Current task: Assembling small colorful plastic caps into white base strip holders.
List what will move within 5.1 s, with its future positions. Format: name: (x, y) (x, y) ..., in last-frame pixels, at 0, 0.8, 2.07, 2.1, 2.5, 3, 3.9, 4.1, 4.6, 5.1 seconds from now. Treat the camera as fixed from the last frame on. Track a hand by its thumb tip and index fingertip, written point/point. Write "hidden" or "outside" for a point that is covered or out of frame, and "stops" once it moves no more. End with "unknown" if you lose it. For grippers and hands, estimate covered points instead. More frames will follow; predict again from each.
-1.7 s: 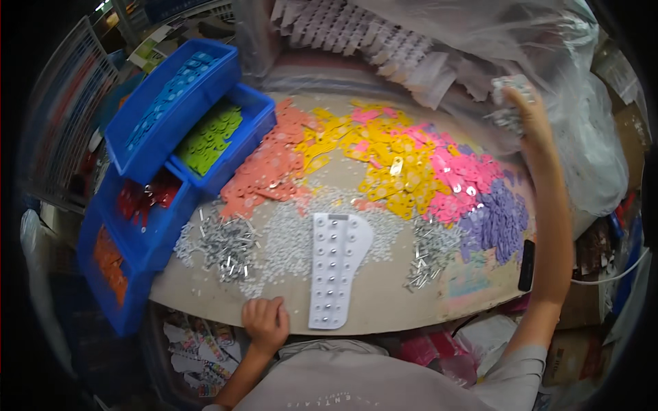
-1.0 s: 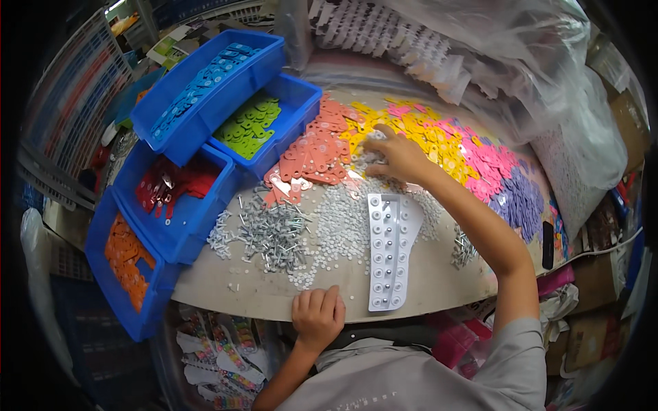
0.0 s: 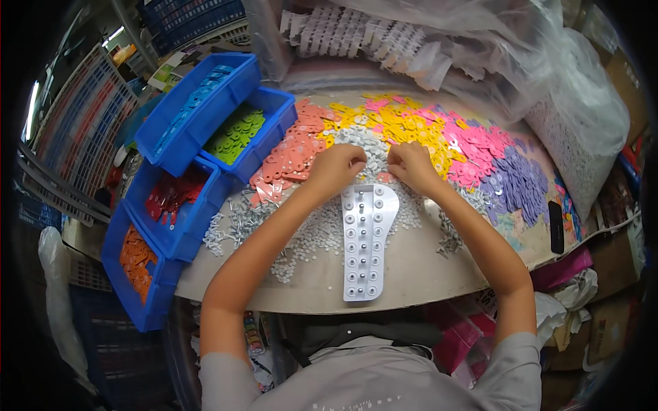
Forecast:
left hand: (362, 167)/(361, 162) (354, 192)/(356, 184) (337, 181)/(334, 179) (333, 170)/(330, 168) (329, 162)/(326, 161) (325, 156)/(325, 154) (352, 254)/(354, 249) (356, 254)/(354, 250) (342, 203)/(338, 199) (333, 157)/(330, 154)
right hand: (392, 168)/(394, 163) (390, 253)/(388, 248) (386, 238)/(387, 232) (387, 236)/(388, 232) (412, 193)/(414, 188) (389, 168)/(394, 167) (382, 249)/(382, 245) (382, 252)/(384, 246) (381, 251)/(383, 245) (401, 198)/(401, 193)

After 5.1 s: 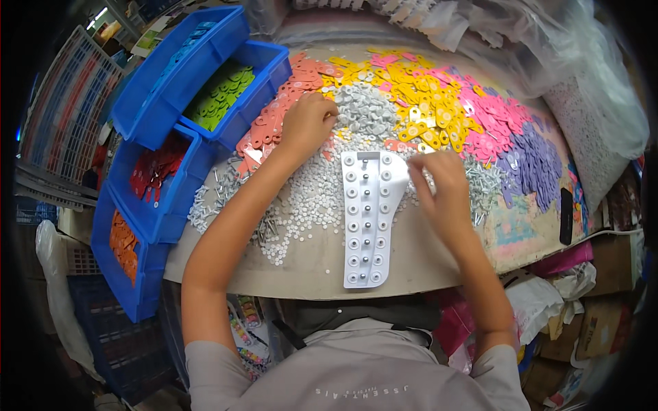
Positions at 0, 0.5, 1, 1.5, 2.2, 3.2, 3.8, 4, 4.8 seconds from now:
left hand: (333, 118)/(331, 114) (327, 118)/(325, 114) (350, 212)/(349, 206) (359, 246)/(360, 239) (338, 125)/(333, 123) (325, 216)/(319, 214) (357, 264)/(356, 257) (362, 263)/(359, 258) (349, 177)/(344, 171)
right hand: (414, 171)/(414, 164) (395, 136)/(392, 129) (400, 236)/(400, 229) (391, 245)/(393, 238) (418, 222)/(418, 218) (394, 140)/(392, 135) (398, 261)/(394, 256) (392, 263)/(391, 258) (422, 216)/(422, 212)

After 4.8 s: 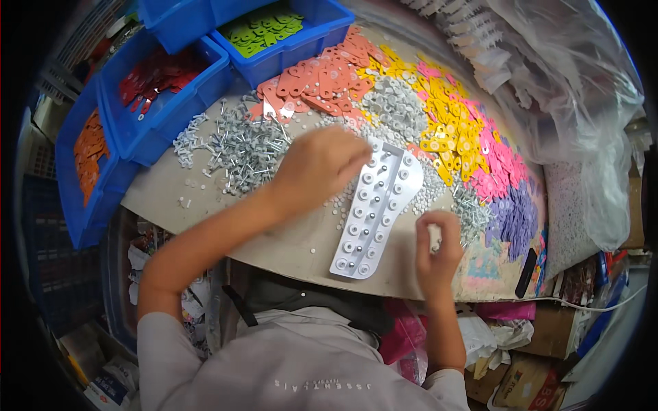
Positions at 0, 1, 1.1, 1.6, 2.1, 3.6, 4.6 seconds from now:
left hand: (366, 163)/(363, 155) (346, 256)/(351, 249) (339, 270)/(344, 264) (340, 271)/(342, 264) (336, 257)/(336, 252) (314, 250)/(316, 231) (102, 184)/(100, 187)
right hand: (418, 226)/(422, 223) (412, 162)/(416, 157) (406, 213)/(410, 206) (369, 274)/(371, 269) (372, 273)/(373, 266) (207, 106)/(201, 100) (200, 61)/(204, 66)

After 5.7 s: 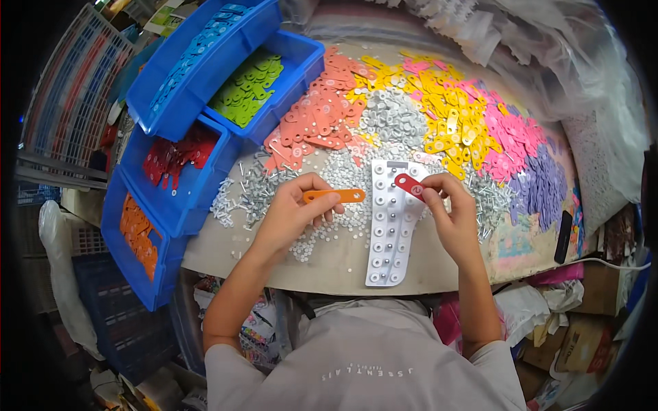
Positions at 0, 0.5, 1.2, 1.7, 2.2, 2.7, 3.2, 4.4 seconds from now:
red xylophone bar: (412, 187) (392, 185) stops
orange xylophone bar: (334, 196) (357, 156) (396, 165) (402, 171) (396, 170) stops
green xylophone bar: hidden hidden hidden hidden hidden hidden (266, 98) (396, 216)
left hand: (334, 195)/(336, 198) (343, 153)/(350, 159) (385, 162)/(380, 160) (390, 163)/(380, 128) (179, 97)/(179, 88) (191, 87)/(186, 92) (159, 63)/(165, 69) (396, 201)/(393, 192)
right hand: (424, 191)/(426, 192) (399, 184)/(405, 178) unknown

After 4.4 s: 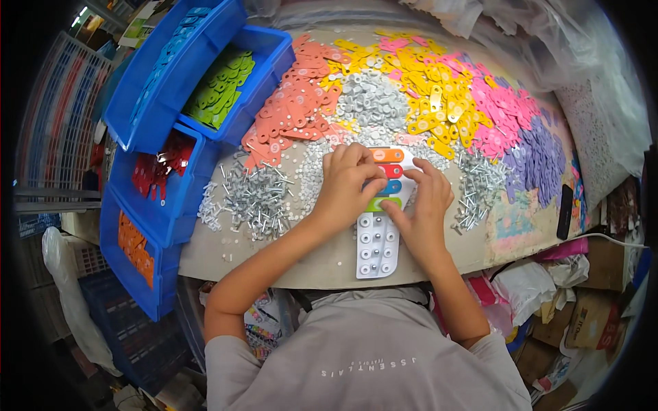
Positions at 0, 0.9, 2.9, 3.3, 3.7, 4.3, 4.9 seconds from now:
salmon xylophone bar: hidden hidden (330, 218) (379, 222) (382, 223) (381, 216) (381, 216)
left hand: (383, 187)/(378, 179) (310, 109)/(299, 105) (339, 221)/(340, 217) (373, 222)/(373, 219) (381, 224)/(373, 220) (372, 229)/(360, 209) (380, 273)/(362, 237)
right hand: (386, 206)/(408, 171) (446, 144)/(446, 135) (388, 234)/(398, 230) (386, 234)/(406, 227) (385, 235)/(405, 226) (493, 133)/(492, 128) (502, 143)/(501, 134)

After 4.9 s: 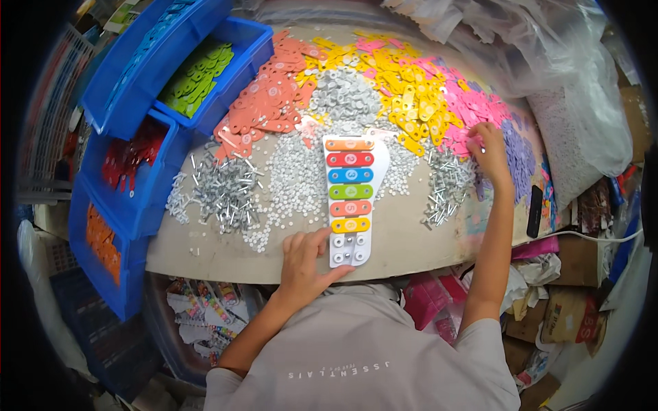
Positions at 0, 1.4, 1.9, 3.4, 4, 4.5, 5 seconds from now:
pink xylophone bar: (477, 143) (352, 239) stops
purple xylophone bar: hidden hidden (476, 198) (355, 255) stops
left hand: (350, 268)/(332, 230) (328, 238)/(319, 217) (321, 238)/(314, 220) (345, 252)/(334, 229) (241, 229)/(239, 229) (241, 224)/(239, 226) (263, 226)/(259, 225)
right hand: (472, 143)/(473, 135) (466, 193)/(471, 190) (477, 198)/(472, 197) (372, 249)/(382, 246) (381, 237)/(385, 243) (471, 200)/(472, 199) (464, 186)/(467, 190)

